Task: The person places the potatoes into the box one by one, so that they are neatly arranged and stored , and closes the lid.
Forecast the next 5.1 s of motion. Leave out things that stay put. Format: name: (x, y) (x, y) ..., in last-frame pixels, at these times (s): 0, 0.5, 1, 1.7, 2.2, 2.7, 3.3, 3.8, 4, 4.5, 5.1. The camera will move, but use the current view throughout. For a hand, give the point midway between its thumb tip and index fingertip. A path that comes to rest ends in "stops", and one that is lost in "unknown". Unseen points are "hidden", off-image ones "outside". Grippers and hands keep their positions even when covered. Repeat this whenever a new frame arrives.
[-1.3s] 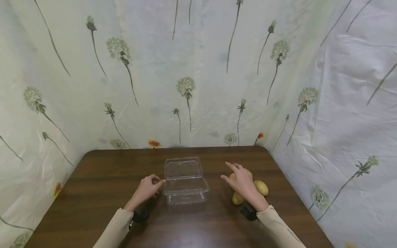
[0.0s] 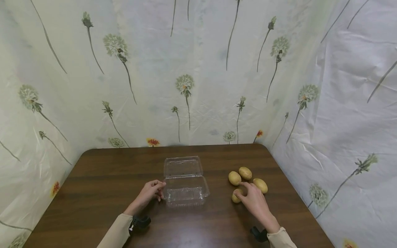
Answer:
yellow-brown potato: (236, 196) (237, 195) (236, 195) (236, 195) (234, 194) (234, 191) (233, 187) (227, 181) (224, 179) (214, 173) (209, 170)
right hand: (243, 184) (243, 189) (242, 189) (240, 189) (239, 189) (239, 186) (237, 181) (232, 176) (229, 174) (219, 169) (214, 167)

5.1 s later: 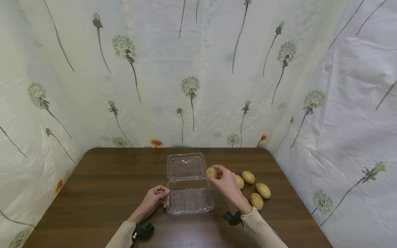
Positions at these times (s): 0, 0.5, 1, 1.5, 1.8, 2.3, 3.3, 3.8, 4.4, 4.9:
yellow-brown potato: (212, 173) (207, 172) (198, 173) (193, 175) (189, 176) (183, 177) (178, 184) (177, 186) (176, 189) (175, 191)
right hand: (217, 169) (212, 168) (204, 169) (198, 171) (195, 172) (189, 173) (185, 180) (184, 182) (183, 185) (183, 187)

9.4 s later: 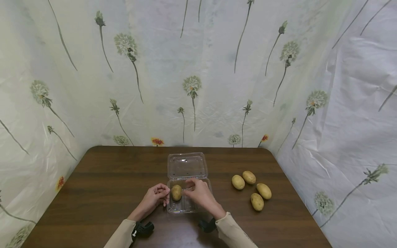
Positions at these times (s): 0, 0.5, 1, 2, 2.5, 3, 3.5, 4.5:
right hand: (193, 185) (197, 182) (204, 179) (225, 172) (236, 169) (242, 168) (243, 169) (244, 173)

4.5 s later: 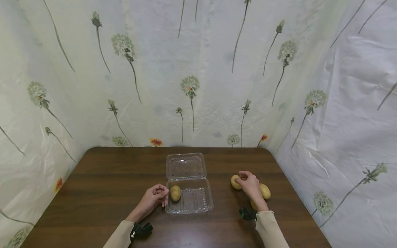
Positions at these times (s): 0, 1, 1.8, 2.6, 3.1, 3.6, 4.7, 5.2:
pale yellow potato: (236, 182) (236, 182) (235, 182) (235, 183) (234, 182) (234, 180) (231, 178) (229, 177)

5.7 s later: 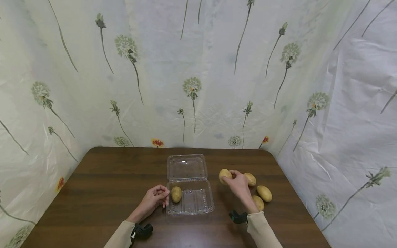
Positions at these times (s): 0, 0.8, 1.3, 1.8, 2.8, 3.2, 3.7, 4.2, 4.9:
pale yellow potato: (225, 176) (215, 174) (209, 174) (205, 175) (196, 178) (193, 180) (190, 184) (189, 186) (188, 188)
right hand: (232, 172) (222, 171) (216, 171) (212, 172) (203, 174) (200, 177) (197, 180) (196, 182) (195, 185)

